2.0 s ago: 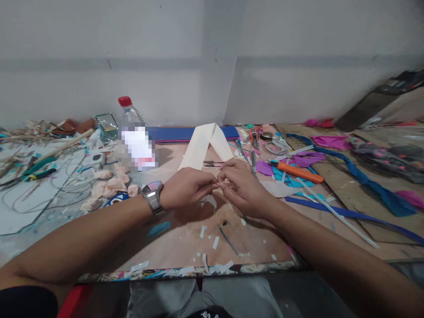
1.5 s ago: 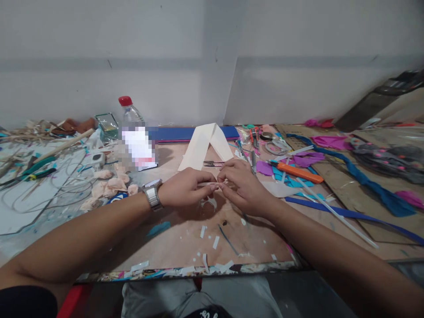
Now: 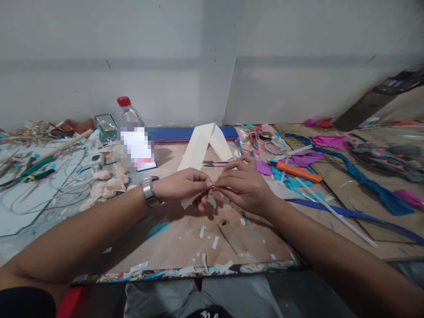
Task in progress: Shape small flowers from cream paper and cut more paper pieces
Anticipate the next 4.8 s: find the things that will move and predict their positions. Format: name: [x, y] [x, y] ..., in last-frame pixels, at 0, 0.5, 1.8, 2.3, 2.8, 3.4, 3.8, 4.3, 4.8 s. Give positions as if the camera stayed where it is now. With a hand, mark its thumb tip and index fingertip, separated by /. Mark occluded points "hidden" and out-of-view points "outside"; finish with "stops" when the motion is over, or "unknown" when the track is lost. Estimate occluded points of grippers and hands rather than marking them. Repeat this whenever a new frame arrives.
small twisted cream paper piece: [208, 189] [215, 181] [213, 180] [209, 182] [209, 188] [210, 182] [209, 183] [209, 189] [213, 184]

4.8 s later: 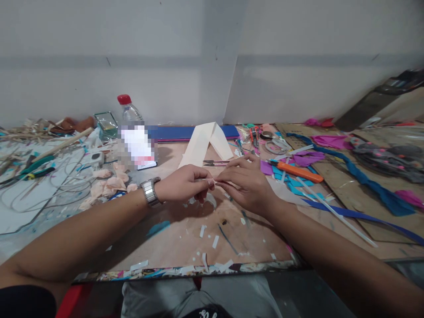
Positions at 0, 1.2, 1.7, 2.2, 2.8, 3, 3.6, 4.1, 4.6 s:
left hand: [218, 182]/[209, 192] [210, 181]/[207, 185] [212, 181]/[213, 184] [214, 182]/[210, 188] [216, 188]/[211, 197] [218, 187]/[209, 199] [218, 188]/[211, 198] [219, 185]/[208, 194] [217, 181]/[211, 190]

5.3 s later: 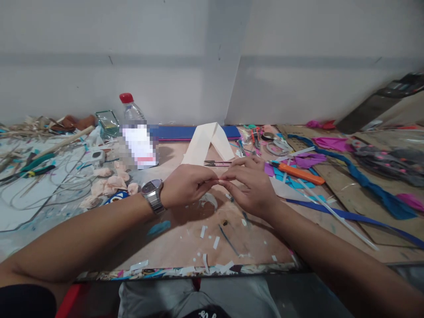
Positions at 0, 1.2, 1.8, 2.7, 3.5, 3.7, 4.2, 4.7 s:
left hand: [217, 181]/[216, 185] [217, 183]/[211, 187] [216, 184]/[208, 192] [215, 189]/[210, 197] [219, 180]/[209, 191] stops

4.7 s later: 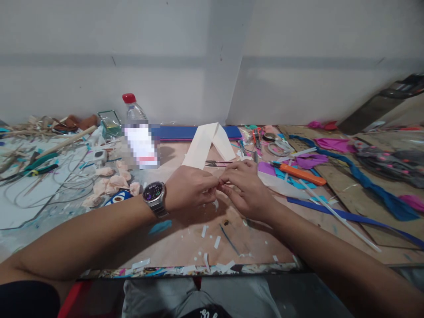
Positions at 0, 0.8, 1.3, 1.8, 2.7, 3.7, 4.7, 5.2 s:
left hand: [213, 187]/[209, 191] [217, 185]/[214, 191] [224, 181]/[214, 198] [224, 180]/[212, 198] [217, 186]/[210, 192] [221, 184]/[211, 192] [218, 185]/[210, 195] [218, 182]/[209, 193]

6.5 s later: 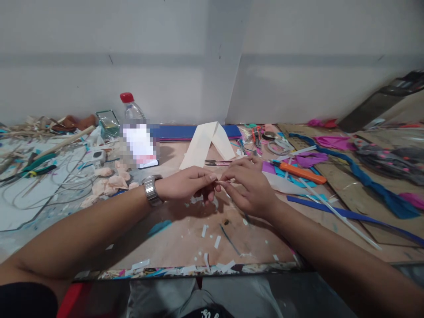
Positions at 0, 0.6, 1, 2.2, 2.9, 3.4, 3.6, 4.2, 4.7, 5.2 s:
left hand: [222, 174]/[217, 195] [222, 182]/[215, 187] [223, 181]/[219, 188] [219, 182]/[215, 186] [214, 185]/[210, 190] [225, 176]/[215, 196] [226, 184]/[216, 196] [213, 184]/[212, 188] [213, 188]/[214, 187] [223, 178]/[215, 195]

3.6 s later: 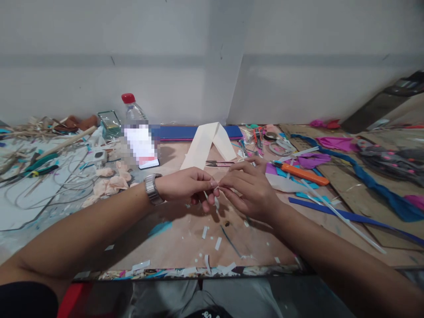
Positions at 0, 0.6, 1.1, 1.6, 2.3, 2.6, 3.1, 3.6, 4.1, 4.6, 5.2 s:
small twisted cream paper piece: [216, 187] [221, 183] [224, 183] [220, 183] [218, 184] [217, 186] [220, 182] [224, 180] [225, 184] [227, 180] [221, 180]
left hand: [227, 185]/[217, 197] [214, 186]/[213, 189] [214, 190]/[214, 188] [224, 179]/[216, 196] [219, 179]/[217, 199] [220, 180]/[212, 197] [222, 184]/[216, 192] [223, 183]/[221, 186] [225, 185]/[224, 185] [221, 185]/[226, 184] [222, 180]/[218, 184]
right hand: [222, 185]/[220, 188] [225, 183]/[224, 186] [225, 184]/[225, 189] [222, 185]/[225, 188] [222, 183]/[224, 186] [222, 184]/[223, 189] [223, 183]/[226, 187] [226, 182]/[226, 184] [226, 183]/[229, 191] [224, 182]/[226, 187] [223, 182]/[225, 184]

